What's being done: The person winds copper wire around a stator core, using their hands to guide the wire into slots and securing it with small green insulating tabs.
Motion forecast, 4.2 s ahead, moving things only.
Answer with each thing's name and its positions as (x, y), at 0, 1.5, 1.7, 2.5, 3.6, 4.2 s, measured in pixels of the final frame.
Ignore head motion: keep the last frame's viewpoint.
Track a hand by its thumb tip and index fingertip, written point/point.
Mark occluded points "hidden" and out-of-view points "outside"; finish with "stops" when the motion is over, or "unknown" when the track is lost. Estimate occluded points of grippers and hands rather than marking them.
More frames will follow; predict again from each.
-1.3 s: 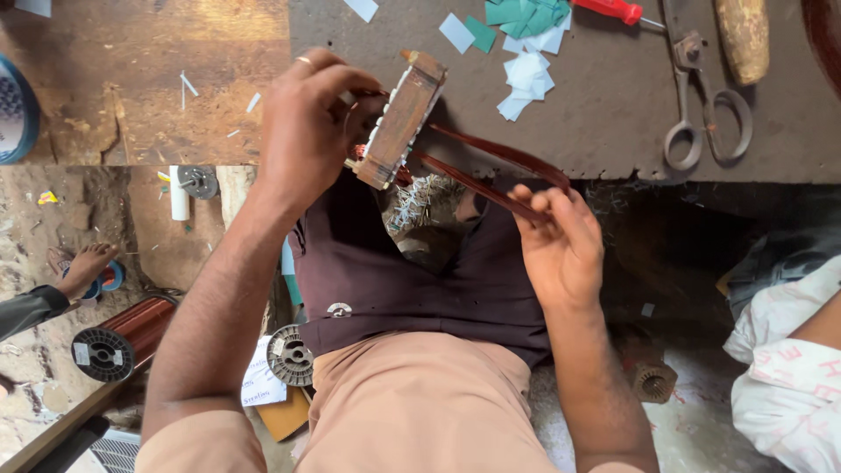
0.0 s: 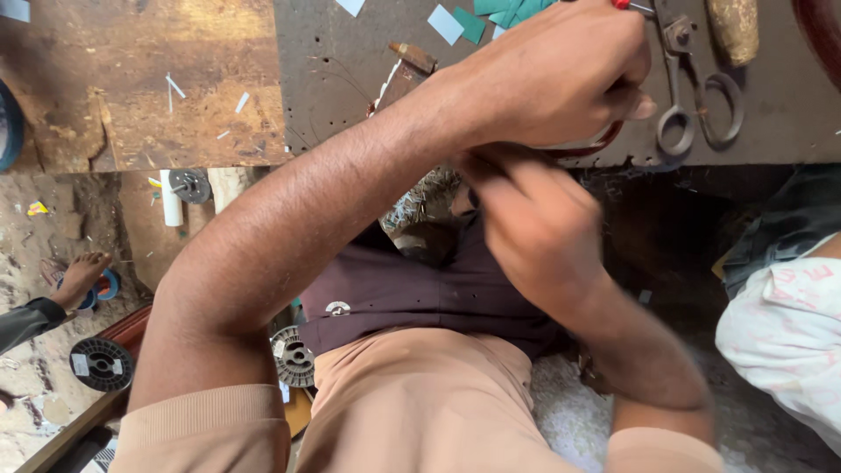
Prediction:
rusty metal stator core: (405, 76) hidden (398, 130) (399, 121) stops
copper wire coil: (578, 145) (484, 126) (462, 116) (447, 124) (439, 119) (404, 113)
right hand: (498, 197)/(490, 189) (430, 154)/(429, 143) (413, 157)/(412, 142) (414, 162)/(416, 147) (416, 171)/(418, 152) (419, 159)/(422, 146)

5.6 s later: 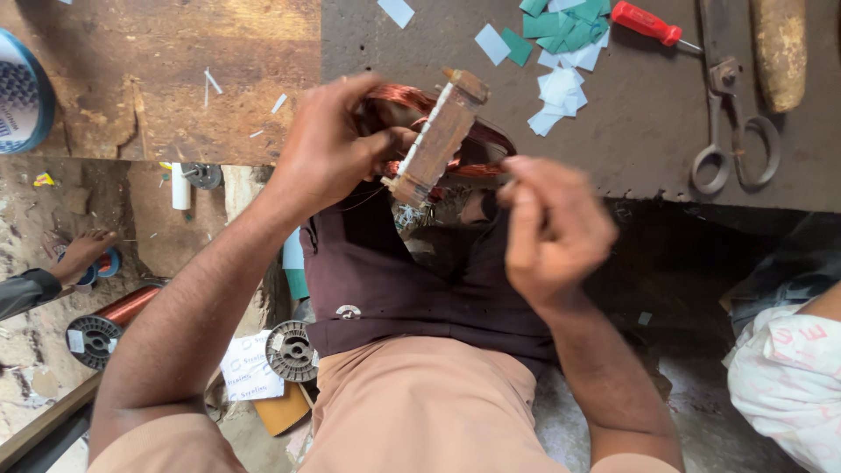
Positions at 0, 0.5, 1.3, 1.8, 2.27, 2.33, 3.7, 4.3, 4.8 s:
copper wire coil: (449, 131) (464, 154) (460, 159) (464, 158) (460, 167) (460, 170) (482, 169) (468, 139) (474, 178)
left hand: (406, 125)/(403, 102) (396, 112)/(413, 104) (417, 114)/(443, 104) (425, 113)/(431, 107) (420, 125)/(431, 112) (422, 118)/(429, 110) (416, 102)/(469, 71) (406, 113)/(413, 106) (415, 105)/(429, 84)
right hand: (512, 174)/(511, 145) (518, 202)/(533, 186) (471, 145)/(477, 131) (495, 168)/(505, 145) (476, 149)/(473, 130) (476, 145)/(476, 127) (509, 160)/(516, 148) (453, 180)/(446, 167) (530, 219)/(532, 200)

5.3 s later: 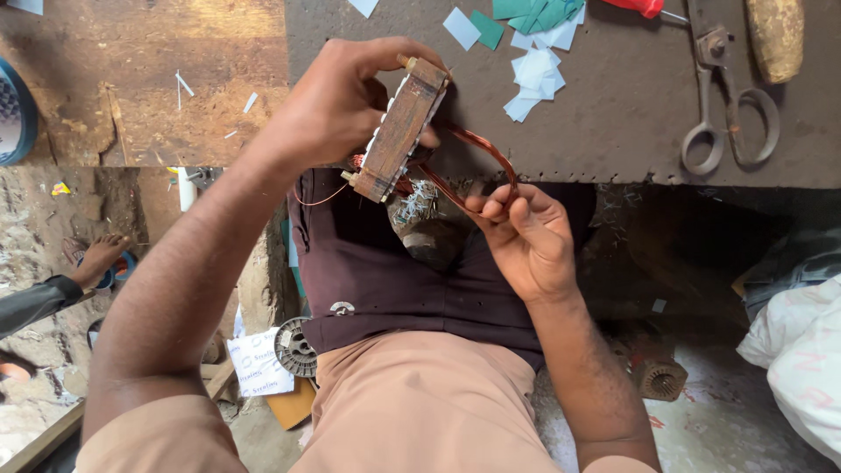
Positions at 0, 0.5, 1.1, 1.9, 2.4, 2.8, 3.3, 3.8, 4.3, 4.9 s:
rusty metal stator core: (401, 129) (362, 147) (413, 148) (423, 132) (425, 130) (427, 134) (425, 137) (421, 138) (420, 138) (411, 139)
copper wire coil: (467, 168) (449, 138) (436, 169) (432, 120) (437, 114) (439, 111) (422, 96) (420, 95) (417, 97) (406, 104)
left hand: (431, 125)/(441, 69) (405, 108)/(390, 61) (432, 127)/(467, 89) (400, 120)/(381, 110) (420, 122)/(426, 117) (411, 141)/(429, 128) (405, 138)/(416, 124) (403, 142)/(414, 128) (398, 140)/(405, 132) (392, 139)/(397, 130)
right hand: (520, 203)/(503, 194) (508, 220)/(489, 185) (458, 211)/(446, 215) (436, 176)/(437, 160) (435, 165)/(439, 150) (437, 167)/(441, 153) (434, 170)/(442, 155) (434, 169)/(445, 164) (431, 169)/(445, 154) (426, 170)/(436, 149)

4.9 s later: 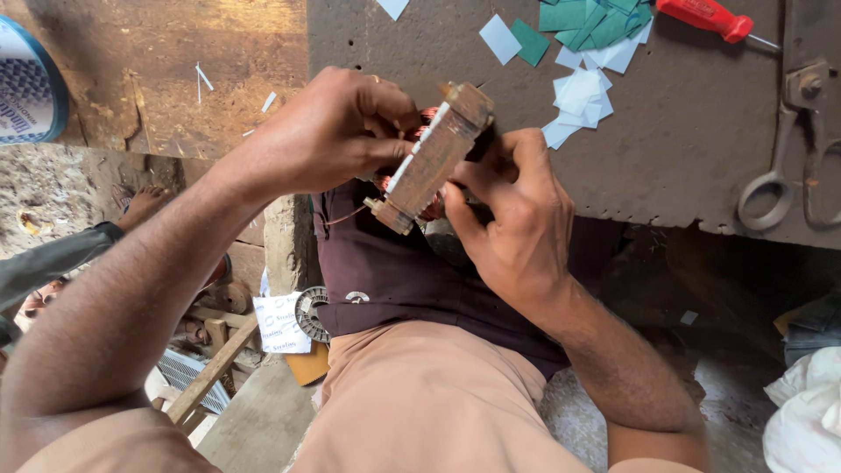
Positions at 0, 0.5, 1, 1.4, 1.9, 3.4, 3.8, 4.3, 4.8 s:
rusty metal stator core: (431, 158) (433, 159) (439, 161) (424, 163) (429, 169) (444, 172) (441, 176) (442, 174) (435, 170)
copper wire coil: (426, 125) (416, 138) (418, 140) (410, 158) (435, 175) (426, 171) (426, 171) (427, 156) (422, 153)
left hand: (411, 152)/(419, 140) (402, 159)/(406, 145) (409, 164)/(407, 146) (419, 161)/(440, 107) (424, 166)/(453, 114) (239, 239)/(248, 233) (301, 118)/(305, 115) (426, 157)/(428, 120) (426, 168)/(431, 119)
right hand: (445, 193)/(458, 172) (442, 199)/(457, 173) (443, 198)/(461, 180) (454, 199)/(453, 196) (512, 208)/(510, 195) (477, 239)/(482, 231) (446, 212)/(453, 205) stops

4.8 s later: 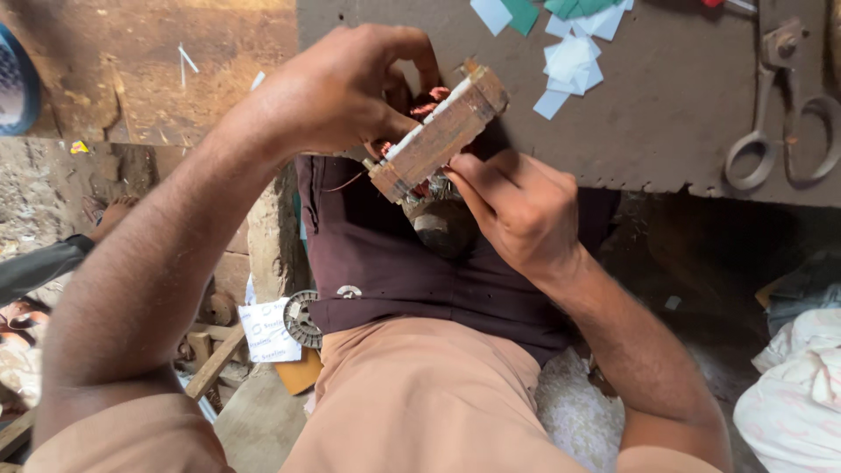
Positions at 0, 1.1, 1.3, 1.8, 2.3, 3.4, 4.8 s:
rusty metal stator core: (438, 134) (421, 125) (420, 129) (423, 121) (415, 118) (413, 117) (423, 118)
copper wire coil: (428, 108) (400, 116) hidden hidden hidden (439, 127) (442, 134)
left hand: (430, 132)/(433, 86) (392, 100)/outside (409, 104)/(462, 19) (409, 107)/(443, 5) (407, 99)/(434, 7) (393, 85)/(424, 21) (394, 92)/(406, 94)
right hand: (450, 174)/(456, 161) (463, 140)/(491, 99) (453, 122)/(473, 79) (466, 113)/(475, 84) (460, 109)/(469, 85) (450, 120)/(459, 85) (457, 134)/(498, 42)

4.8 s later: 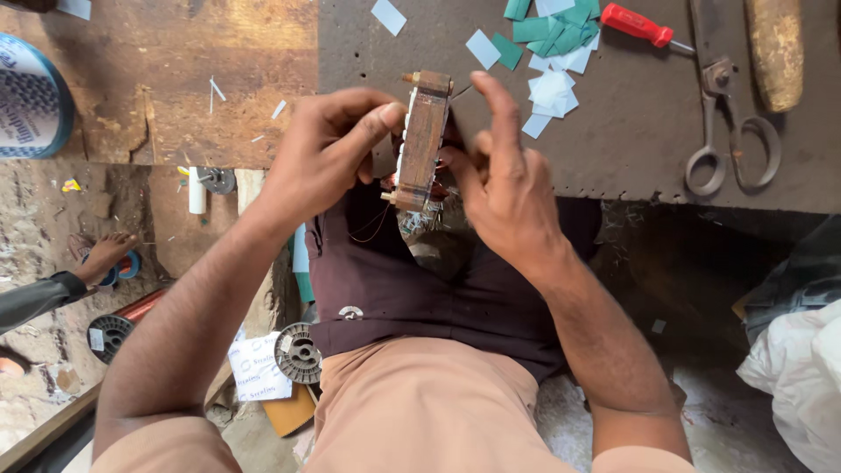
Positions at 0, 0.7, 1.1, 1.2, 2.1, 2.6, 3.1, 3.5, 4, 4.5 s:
left hand: (398, 118)/(406, 121) (410, 106)/(417, 128) (412, 109)/(418, 129) (412, 107)/(418, 128) (410, 135)/(422, 130) (408, 134)/(415, 107) (406, 140)/(421, 111) (404, 136)/(415, 119) (395, 116)/(402, 82) (399, 115)/(436, 72)
right hand: (452, 154)/(486, 76) (447, 140)/(455, 132) (443, 156)/(448, 145) (445, 166)/(441, 152) (463, 148)/(456, 126) (460, 132)/(457, 116) (460, 129)/(458, 117) (451, 142)/(457, 118) (437, 152)/(455, 123) (447, 140)/(460, 132)

